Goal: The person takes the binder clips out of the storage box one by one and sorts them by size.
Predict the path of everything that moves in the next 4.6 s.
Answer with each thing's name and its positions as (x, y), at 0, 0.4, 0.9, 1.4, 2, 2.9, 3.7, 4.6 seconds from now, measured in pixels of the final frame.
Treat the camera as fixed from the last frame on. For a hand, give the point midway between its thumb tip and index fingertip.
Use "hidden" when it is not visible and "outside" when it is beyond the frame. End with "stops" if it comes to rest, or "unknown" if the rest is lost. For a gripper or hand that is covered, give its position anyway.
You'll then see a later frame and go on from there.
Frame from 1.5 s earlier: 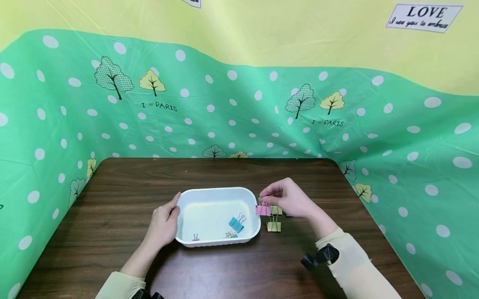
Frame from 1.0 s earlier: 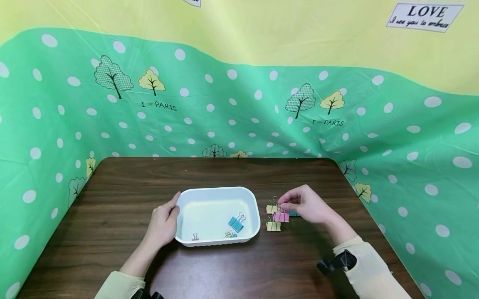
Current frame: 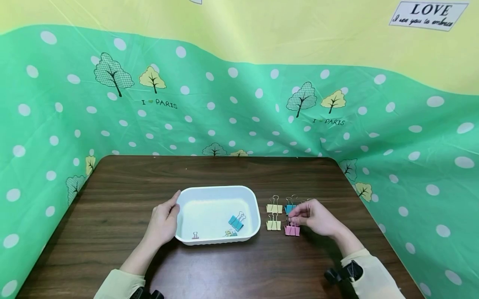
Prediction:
medium blue binder clip: (237, 223) (237, 223) (237, 223) (237, 223) (237, 223) (229, 225) (230, 223) (269, 212)
right hand: (299, 221) (300, 215) (281, 202) (259, 206) (245, 209) (236, 213) (235, 211) (276, 200)

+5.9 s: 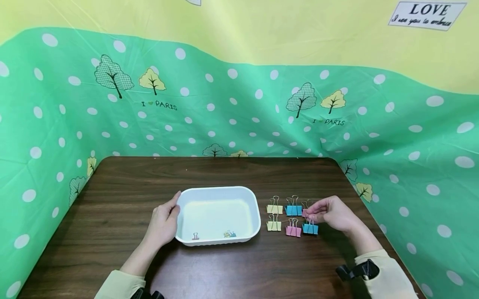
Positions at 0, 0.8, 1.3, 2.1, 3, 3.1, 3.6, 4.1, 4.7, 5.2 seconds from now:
small pink binder clip: (195, 238) (195, 238) (195, 238) (195, 238) (205, 230) (206, 229) (212, 225) (244, 219) (275, 233) (277, 245)
right hand: (315, 217) (310, 207) (268, 206) (210, 226) (199, 237) (199, 236) (216, 221) (249, 215) (280, 230) (282, 241)

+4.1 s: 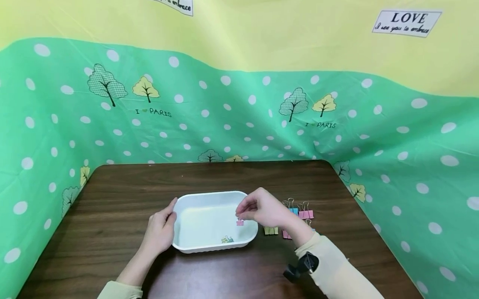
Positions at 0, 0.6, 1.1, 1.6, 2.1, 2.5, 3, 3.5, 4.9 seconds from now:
small pink binder clip: (240, 223) (271, 236) (273, 247) stops
small yellow binder clip: (225, 240) (225, 240) (225, 240) (225, 240) (225, 240) (225, 240) (225, 240) hidden (228, 229)
right hand: (245, 219) (276, 232) (279, 243) (273, 230) (235, 230) (228, 238) (224, 234) (221, 242) (231, 222)

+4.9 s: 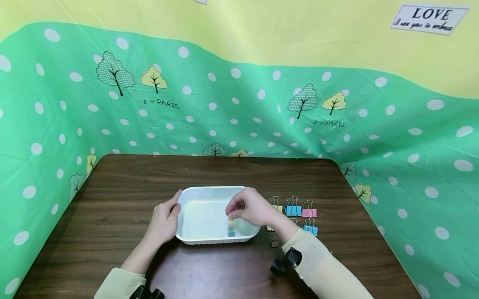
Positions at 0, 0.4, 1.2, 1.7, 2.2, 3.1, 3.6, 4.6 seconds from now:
small yellow binder clip: (231, 224) (247, 222) (278, 231) (293, 244) stops
right hand: (235, 218) (251, 215) (283, 229) (298, 240) (302, 243) (269, 220) (242, 221) (237, 225)

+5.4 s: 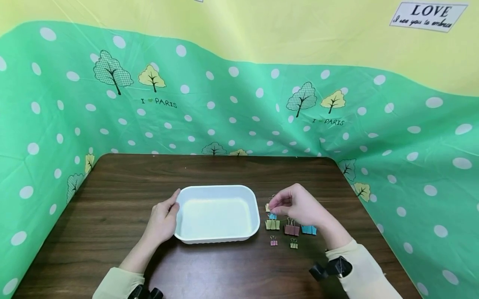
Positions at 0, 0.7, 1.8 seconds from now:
small blue binder clip: (272, 216) (299, 227) (310, 244)
right hand: (278, 212) (305, 222) (316, 239)

